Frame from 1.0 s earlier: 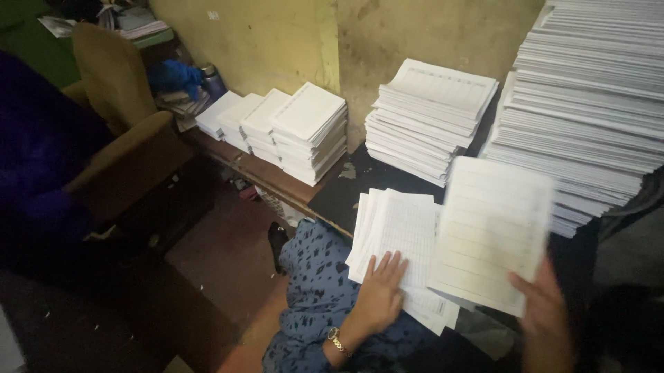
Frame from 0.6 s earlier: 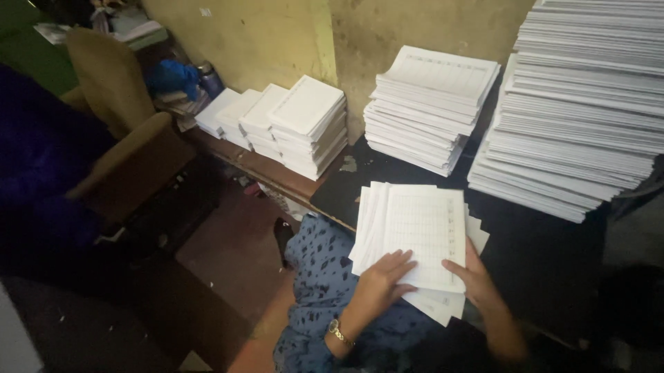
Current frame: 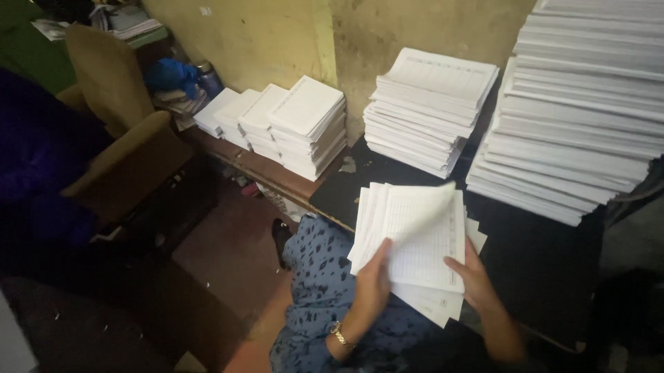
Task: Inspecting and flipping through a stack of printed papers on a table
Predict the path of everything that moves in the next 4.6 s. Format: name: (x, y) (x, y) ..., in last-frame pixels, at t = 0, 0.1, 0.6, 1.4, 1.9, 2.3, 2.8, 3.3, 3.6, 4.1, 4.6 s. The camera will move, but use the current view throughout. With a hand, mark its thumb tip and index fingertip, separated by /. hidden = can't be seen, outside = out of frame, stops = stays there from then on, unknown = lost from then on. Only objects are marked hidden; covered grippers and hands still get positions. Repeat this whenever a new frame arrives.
bundle of printed sheets: (426, 246) (432, 238) (471, 220) (423, 236) (423, 238) (431, 236) (480, 214) (428, 235) (430, 237) (429, 237) (518, 212)
printed ruled sheet: (415, 223) (384, 211) (408, 235) hidden hidden hidden hidden hidden hidden hidden hidden
printed ruled sheet: hidden hidden hidden hidden hidden (397, 218) (411, 234) hidden hidden hidden hidden
printed ruled sheet: hidden hidden hidden hidden hidden hidden hidden hidden hidden (392, 213) (416, 230)
left hand: (389, 264)/(386, 242) (366, 255)/(367, 234) (394, 270)/(405, 258) (413, 283)/(399, 238) (413, 281)/(417, 272) (392, 281)/(391, 247) (396, 284)/(402, 246) (413, 284)/(411, 259) (412, 285)/(410, 258) (385, 263)/(378, 237) (419, 290)/(405, 249)
right hand: (445, 260)/(457, 231) (458, 259)/(467, 234) (491, 250)/(506, 217) (444, 260)/(452, 231) (455, 247)/(450, 230) (446, 256)/(455, 228) (503, 252)/(519, 217) (448, 254)/(451, 227) (466, 238)/(444, 233) (448, 254)/(458, 229) (530, 256)/(555, 218)

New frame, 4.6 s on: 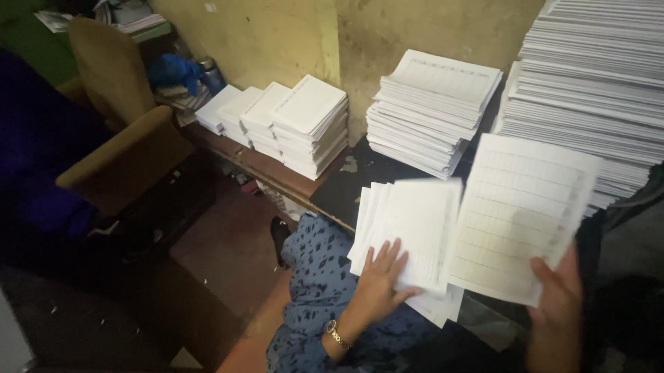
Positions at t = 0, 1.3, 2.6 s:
bundle of printed sheets: (522, 219) (429, 244) (430, 238)
left hand: (420, 292)/(407, 251) (400, 266)/(404, 260) (417, 297)/(417, 267)
right hand: (532, 262)/(559, 226) (464, 244)/(456, 232) (445, 259)/(453, 232)

